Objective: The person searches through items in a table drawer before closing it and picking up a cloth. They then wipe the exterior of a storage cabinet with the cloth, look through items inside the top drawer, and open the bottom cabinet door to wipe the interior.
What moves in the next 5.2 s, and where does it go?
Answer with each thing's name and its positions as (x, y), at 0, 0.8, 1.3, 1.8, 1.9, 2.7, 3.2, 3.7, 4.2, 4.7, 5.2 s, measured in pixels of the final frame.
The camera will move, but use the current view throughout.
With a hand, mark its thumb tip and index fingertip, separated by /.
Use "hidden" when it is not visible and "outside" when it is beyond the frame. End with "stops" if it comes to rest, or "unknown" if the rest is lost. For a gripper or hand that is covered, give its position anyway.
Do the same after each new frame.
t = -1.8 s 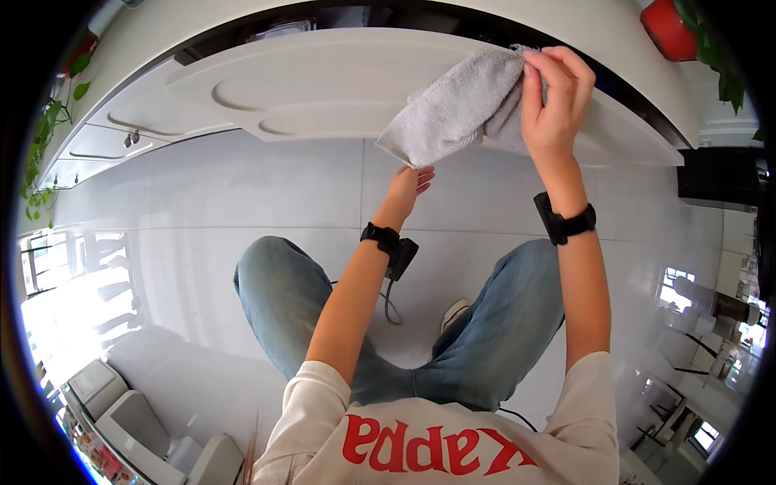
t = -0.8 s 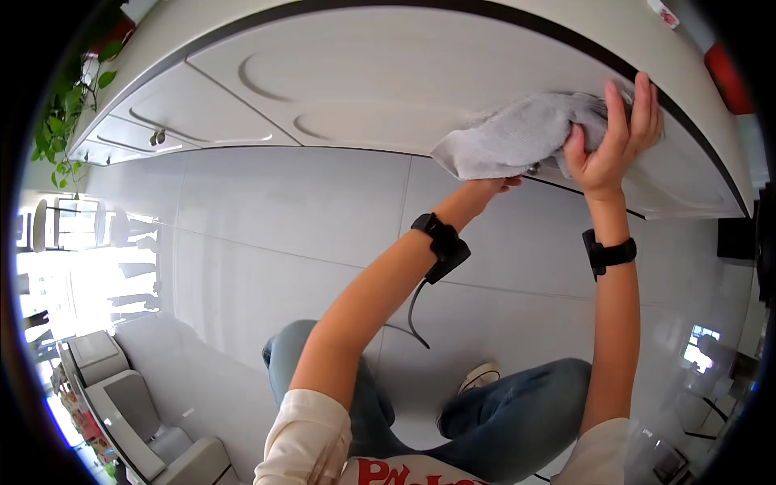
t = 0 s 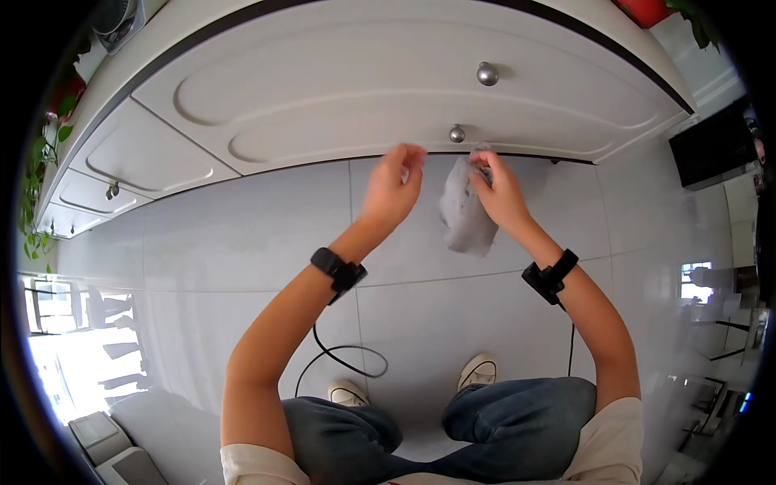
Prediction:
gray cloth: (467, 209) (459, 210) (442, 231) (450, 276) (452, 279) (447, 278) (459, 269) hidden hidden hidden hidden
wide white drawer with round knob: (412, 70) (412, 70) (426, 93) (427, 122) (428, 125) (445, 133) (453, 137) (469, 135) (457, 136) (456, 133) (442, 132)
wide white drawer with round knob: (424, 133) (442, 140) (412, 198) (421, 208) (423, 210) (438, 226) (439, 234) hidden hidden hidden hidden
left hand: (416, 166)/(421, 156) (403, 121)/(426, 92) (300, 107)/(267, 94) (296, 166)/(239, 185) (310, 182)/(239, 185) (307, 177)/(240, 155) (290, 174)/(228, 155) (329, 197)/(218, 186) (312, 198)/(215, 188) (309, 186)/(220, 184) (313, 199)/(223, 190)
right hand: (469, 174)/(473, 161) (454, 134)/(454, 153) (462, 203)/(465, 216) (460, 261)/(451, 253) (463, 264)/(451, 254) (463, 234)/(450, 247) (512, 219)/(499, 238) (498, 231)/(495, 228) (522, 283)/(517, 280) (533, 313)/(528, 310) (541, 314)/(535, 311)

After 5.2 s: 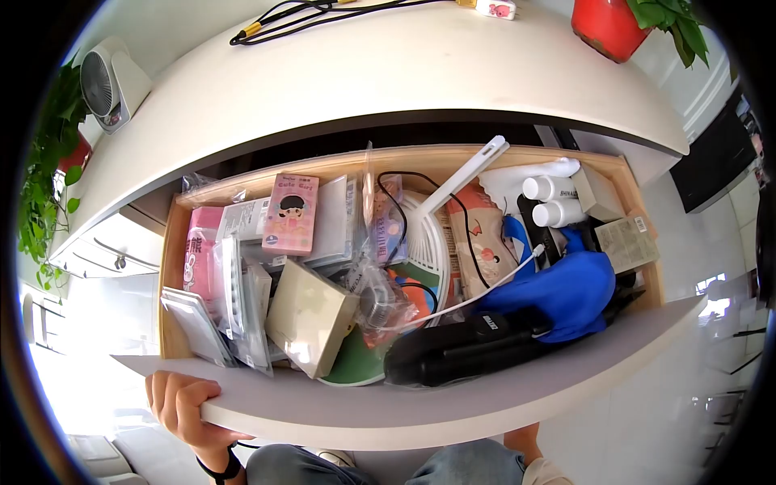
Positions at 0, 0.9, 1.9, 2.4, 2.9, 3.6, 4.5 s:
gray cloth: hidden (658, 373) outside (212, 474) (200, 351) (171, 367) (171, 362)
left hand: (265, 405)/(205, 394) (252, 430)/(218, 398) (289, 478)/(250, 425) (222, 469)/(212, 436) (176, 374)/(167, 344) (143, 366)/(137, 343) (145, 369)/(138, 342)
right hand: (518, 408)/(513, 406) (727, 345)/(725, 333) (364, 431)/(352, 429) outside/(180, 435) (227, 437)/(201, 382) (472, 205)/(436, 146) (452, 211)/(446, 196)

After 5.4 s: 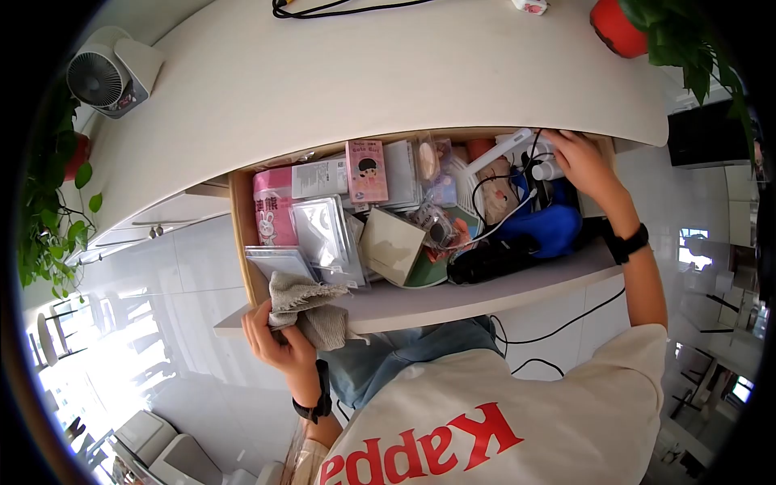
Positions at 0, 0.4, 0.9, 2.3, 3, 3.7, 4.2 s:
gray cloth: (309, 308) (309, 308) (310, 307) (300, 365) (250, 368) (237, 325) (264, 300)
small pale blue and black box: hidden hidden hidden hidden (323, 271) (323, 271) (341, 272)
clear plastic sleeve pack: (320, 232) (320, 232) (320, 232) (320, 232) (365, 189) (367, 177) (321, 195)
clear plastic sleeve pack: (346, 263) (346, 263) (346, 263) (332, 268) (370, 234) (388, 214) (398, 162)
left hand: (277, 316)/(269, 300) (277, 318)/(271, 302) (280, 319)/(272, 302) (282, 373)/(282, 368) (222, 364)/(224, 357) (209, 324)/(213, 309) (239, 299)/(239, 282)
right hand: (559, 155)/(543, 134) (569, 231)/(555, 224) (539, 216)/(510, 188) (346, 310)/(307, 296) (381, 264)/(351, 256) (383, 278)/(346, 264) (419, 268)/(400, 264)

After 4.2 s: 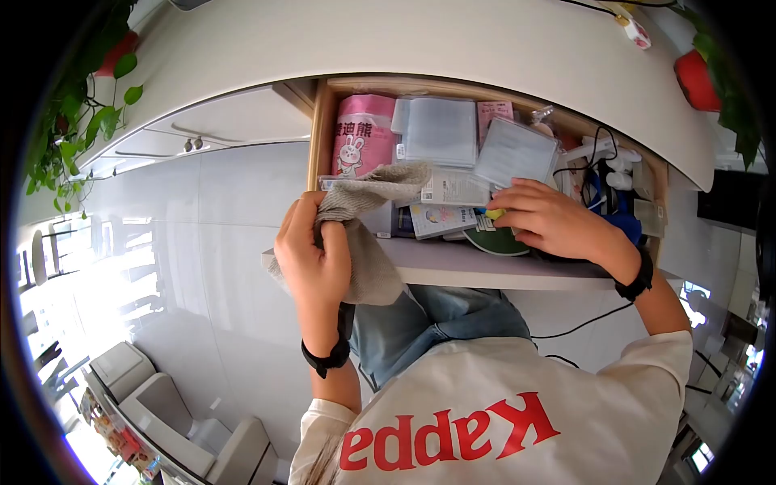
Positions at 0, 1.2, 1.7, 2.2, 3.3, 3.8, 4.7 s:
gray cloth: (358, 230) (358, 228) (359, 228) (366, 229) (398, 297) (405, 301) (368, 295)
small pale blue and black box: (446, 219) (530, 158) (526, 163) (520, 224) (491, 220) (497, 223) (514, 246)
left hand: (325, 222)/(329, 202) (327, 227)/(328, 205) (325, 227)/(326, 204) (326, 231)/(336, 208) (483, 255)/(483, 232) (487, 270)/(478, 237) (495, 291)/(481, 266)
right hand: (520, 234)/(505, 226) (538, 177)/(526, 121) (534, 152)/(522, 139) (499, 174)/(484, 175) (535, 237)/(518, 210) (502, 254)/(501, 241) (529, 281)/(489, 232)

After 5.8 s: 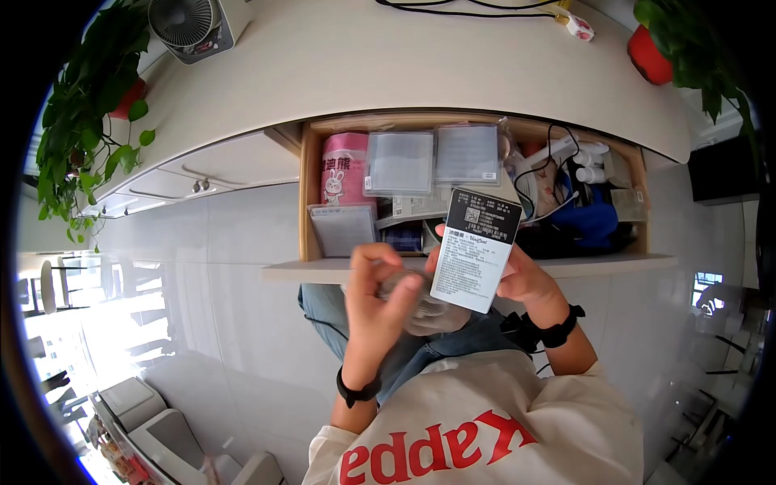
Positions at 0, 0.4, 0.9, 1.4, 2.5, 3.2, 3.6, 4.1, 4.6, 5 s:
gray cloth: (424, 309) (406, 256) (411, 268) (408, 275) (377, 222) (371, 266) (415, 292) stops
small pale blue and black box: (475, 250) (475, 254) (477, 256) (480, 253) (416, 296) (410, 235) (448, 219) (456, 219) (456, 218) (450, 222)
left hand: (417, 276)/(391, 260) (444, 285)/(420, 278) (462, 292)/(455, 285) (466, 304)/(463, 292) (380, 227)/(370, 217) (394, 262)/(384, 247) (454, 291)/(444, 285) (460, 293)/(451, 283) stops
right hand: (500, 294)/(433, 225) (493, 294)/(443, 231) (498, 293)/(447, 230) (493, 293)/(447, 228) (442, 317)/(408, 253) (408, 282)/(421, 211) (484, 228)/(412, 240) (487, 228)/(411, 242) (487, 225)/(411, 243) (484, 236)/(413, 233)

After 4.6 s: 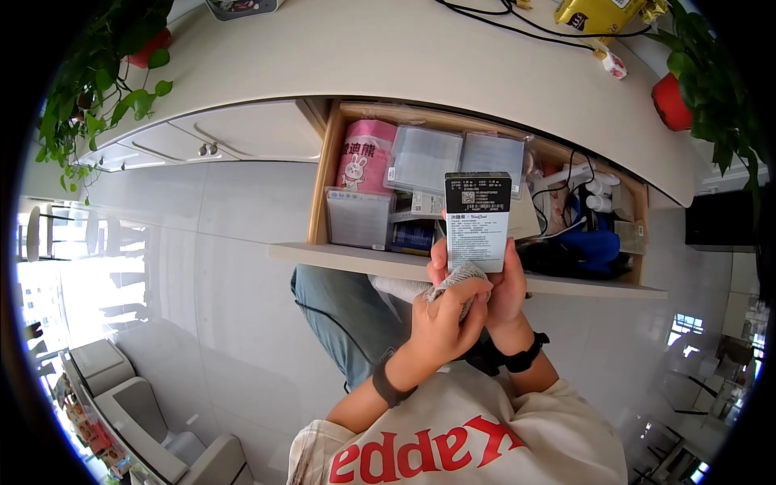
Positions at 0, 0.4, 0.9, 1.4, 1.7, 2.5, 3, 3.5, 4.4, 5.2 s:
gray cloth: (443, 287) (439, 286) (368, 253) (370, 267) (370, 246) (374, 245) (373, 224) (371, 227) (348, 227) (244, 280)
wide white drawer with round knob: (484, 200) (484, 200) (484, 200) (484, 200) (484, 200) (484, 200) (484, 200) (484, 200) (480, 184) (492, 132)
small pale blue and black box: (478, 223) (470, 227) (547, 203) (554, 206) (559, 207) (559, 207) (559, 207) hidden hidden hidden
left hand: (482, 294)/(483, 282) (481, 292)/(481, 279) (347, 244)/(347, 238) (362, 223)/(365, 215) (378, 236)/(372, 235) (389, 246)/(376, 241) (387, 248)/(378, 240) (382, 248)/(377, 240) (306, 208)/(306, 206) (193, 264)/(196, 260)
right hand: (520, 234)/(447, 240) (514, 244)/(445, 230) (553, 226)/(569, 186) (473, 255)/(465, 231) (451, 249)/(459, 228) (500, 231)/(495, 198) (479, 251)/(471, 223) (436, 255)/(442, 236) (497, 204)/(513, 167) (498, 113)/(501, 92)

